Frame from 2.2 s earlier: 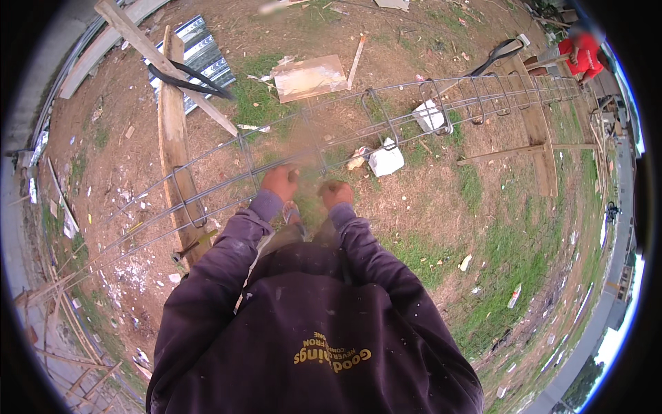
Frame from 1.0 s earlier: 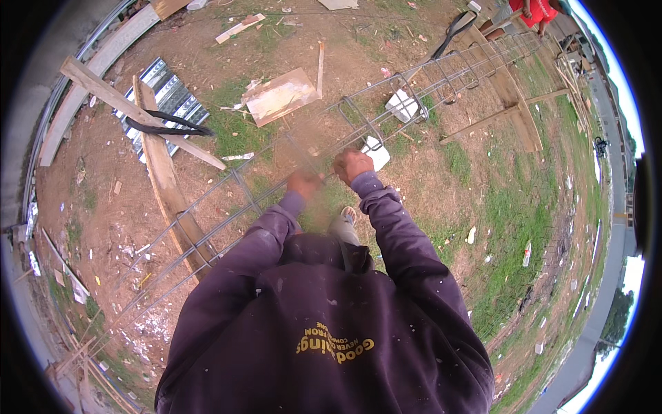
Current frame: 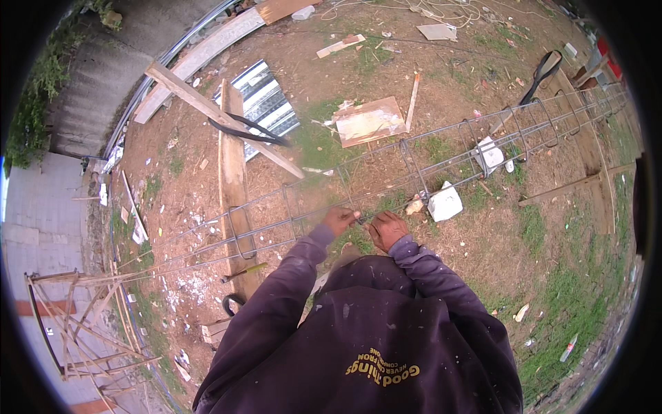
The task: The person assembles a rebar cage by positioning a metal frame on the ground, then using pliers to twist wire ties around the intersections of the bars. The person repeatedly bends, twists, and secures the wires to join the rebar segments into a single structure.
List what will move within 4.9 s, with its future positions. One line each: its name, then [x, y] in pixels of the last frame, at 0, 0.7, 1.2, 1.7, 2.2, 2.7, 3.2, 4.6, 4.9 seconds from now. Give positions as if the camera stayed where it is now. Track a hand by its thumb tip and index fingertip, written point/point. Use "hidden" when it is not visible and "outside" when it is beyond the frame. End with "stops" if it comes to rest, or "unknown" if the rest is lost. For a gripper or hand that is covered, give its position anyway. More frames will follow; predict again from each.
pliers with yellow-green handles: [243, 272] [243, 272] [243, 272] [243, 272] [245, 269] [218, 268] [360, 258] [396, 241] [392, 246]
left hand: [359, 215]/[354, 224] [362, 216]/[354, 223] [368, 218]/[359, 218] [371, 221]/[362, 219] [239, 270]/[226, 266] [202, 280]/[185, 266] [287, 236]/[286, 223] [374, 210]/[368, 215] [373, 212]/[365, 219]
right hand: [371, 233]/[371, 221] [364, 246]/[368, 241] [381, 219]/[383, 219] [382, 256]/[375, 260] [446, 284]/[449, 284] [391, 250]/[399, 234] [356, 280]/[348, 255] [396, 251]/[400, 241] [387, 259]/[396, 255]

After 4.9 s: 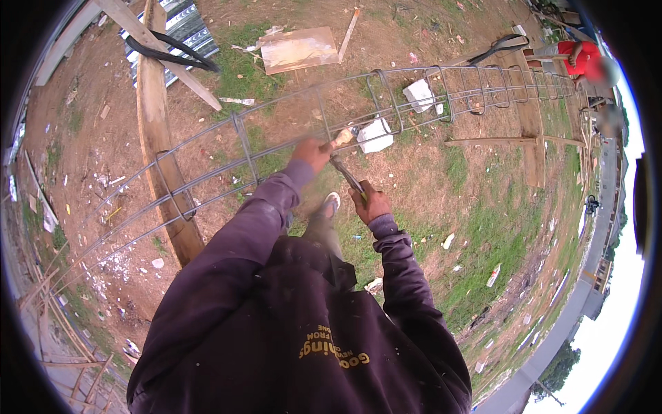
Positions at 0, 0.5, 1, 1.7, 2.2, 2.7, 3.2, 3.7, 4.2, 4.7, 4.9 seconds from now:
pliers with yellow-green handles: [350, 180] [362, 171] [365, 171] [353, 182] [350, 181] [357, 189] [355, 185] [365, 187] [411, 152] [418, 91] [428, 101]
thin piece of tie wire: [331, 153] [337, 148] [335, 150] [323, 154] [316, 158] hidden hidden hidden hidden hidden hidden
left hand: [333, 144]/[321, 152] [335, 145]/[329, 151] [336, 143]/[328, 147] [326, 144]/[317, 155] [338, 176]/[326, 172] [350, 162]/[354, 175] [344, 162]/[349, 169] [354, 169]/[352, 164] [338, 131]/[335, 130] [331, 165]/[331, 162] [345, 158]/[346, 152]
right hand: [350, 195]/[357, 190] [372, 186]/[383, 172] [375, 188]/[386, 168] [361, 207]/[366, 187] [358, 201]/[359, 202] [364, 207]/[366, 196] [359, 215]/[355, 204] [359, 214]/[352, 199] [406, 173]/[398, 146] [416, 109]/[428, 88] [400, 125]/[401, 111]

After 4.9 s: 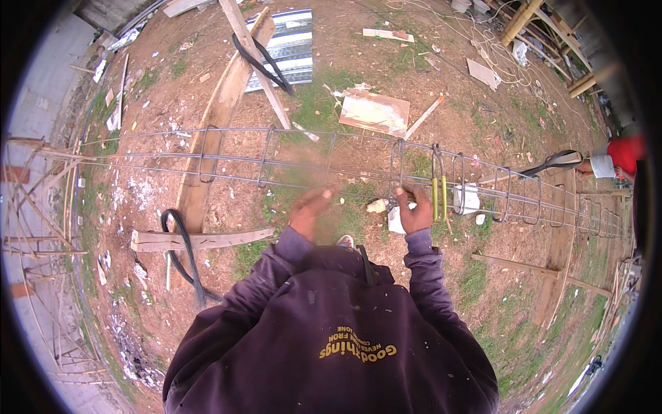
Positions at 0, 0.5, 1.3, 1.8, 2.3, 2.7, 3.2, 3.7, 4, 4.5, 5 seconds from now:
thin piece of tie wire: hidden [322, 203] [331, 149] [337, 149] [342, 144] [339, 148] [347, 141] [337, 146] [337, 145] [329, 149] [336, 142]
left hand: [326, 193]/[331, 191] [306, 178]/[318, 183] [320, 138]/[322, 133] [342, 138]/[341, 139] [344, 141]/[342, 141] [338, 144]/[337, 142] [335, 143]/[334, 145] [334, 142]/[331, 141] [329, 144]/[328, 142] [329, 141]/[325, 139] [330, 145]/[331, 140]
right hand: [397, 193]/[406, 182] [327, 212]/[323, 210] [332, 169]/[335, 170] [331, 161]/[337, 155] [343, 148]/[346, 148] [341, 150]/[344, 150] [354, 138]/[354, 137] [344, 152]/[349, 149] [342, 154]/[343, 149] [329, 162]/[327, 158] [336, 147]/[338, 147]

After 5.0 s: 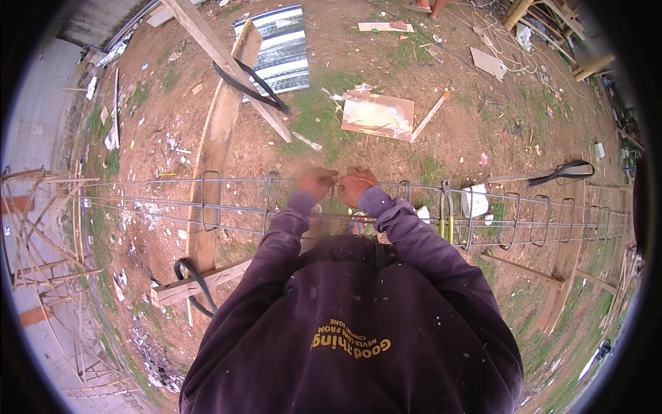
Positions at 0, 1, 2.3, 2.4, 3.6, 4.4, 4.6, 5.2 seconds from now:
pliers with yellow-green handles: [446, 214] [446, 214] [385, 212] [383, 213] [383, 162] [380, 196] [382, 184] [381, 163]
thin piece of tie wire: [339, 177] [324, 176] [350, 185] [349, 185] [353, 179] stops
left hand: [333, 180]/[334, 173] [332, 178]/[334, 174] [340, 196]/[348, 181] [340, 195]/[348, 181] [346, 192]/[350, 173] [343, 195]/[351, 179] [342, 192]/[348, 178] [346, 190]/[350, 179]
right hand: [340, 185]/[342, 182] [324, 176]/[332, 176] [412, 206]/[395, 200] [410, 206]/[394, 200] [390, 150]/[381, 163] [371, 206]/[380, 200] [384, 195]/[383, 177] [388, 168]/[394, 156]

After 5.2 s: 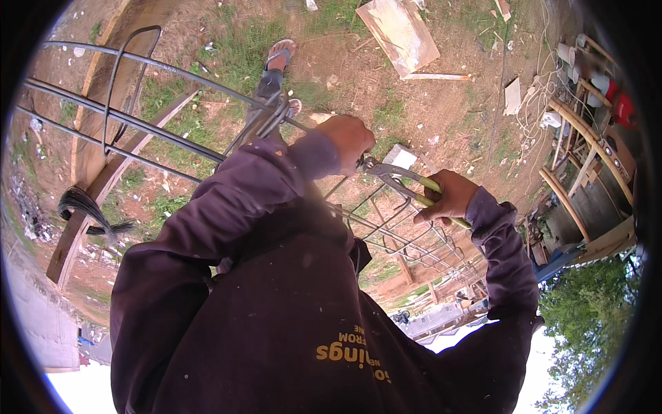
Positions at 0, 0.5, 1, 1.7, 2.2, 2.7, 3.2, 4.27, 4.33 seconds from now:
pliers with yellow-green handles: [410, 184] [403, 180] [423, 169] [483, 153] [480, 157] [485, 170] [477, 181] [401, 255] [392, 260]
left hand: [348, 164]/[359, 150] [348, 160]/[361, 149] [380, 182]/[400, 147] [402, 123]/[397, 104] [394, 124]/[386, 99] [399, 118]/[391, 101] [400, 133]/[397, 116] [383, 213]/[383, 204] [375, 213]/[375, 204]
right hand: [417, 218]/[427, 198] [420, 205]/[428, 186] [444, 190]/[452, 159] [488, 115]/[471, 117] [483, 107]/[460, 113] [491, 118]/[468, 122] [482, 133]/[471, 130] [434, 246]/[428, 234] [413, 251]/[418, 229]

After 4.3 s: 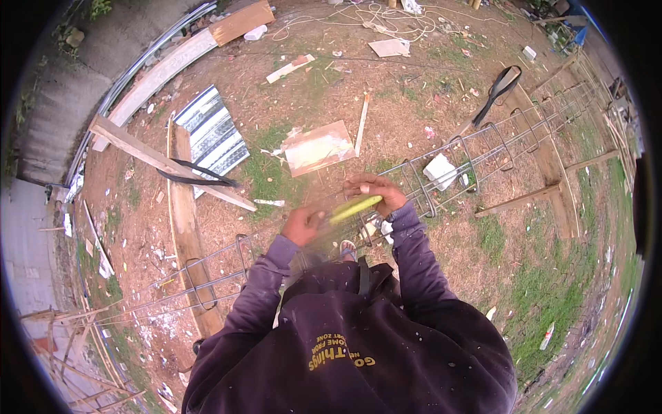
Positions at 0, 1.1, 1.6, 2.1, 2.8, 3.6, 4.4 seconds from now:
pliers with yellow-green handles: [350, 210] [402, 197] stops
thin piece of tie wire: hidden hidden [309, 298] [316, 312] [263, 289] [260, 288] [266, 281]
left hand: [322, 213]/[324, 211] [269, 302]/[271, 298] [294, 306]/[292, 303] [307, 313]/[312, 315] [250, 279]/[249, 274] [252, 276]/[252, 275] [264, 275]/[262, 276]
right hand: [362, 187]/[351, 179] [401, 211]/[412, 188] [326, 294]/[325, 290] [327, 318]/[325, 315] [274, 292]/[271, 293] [267, 295]/[265, 290] [268, 294]/[267, 288]

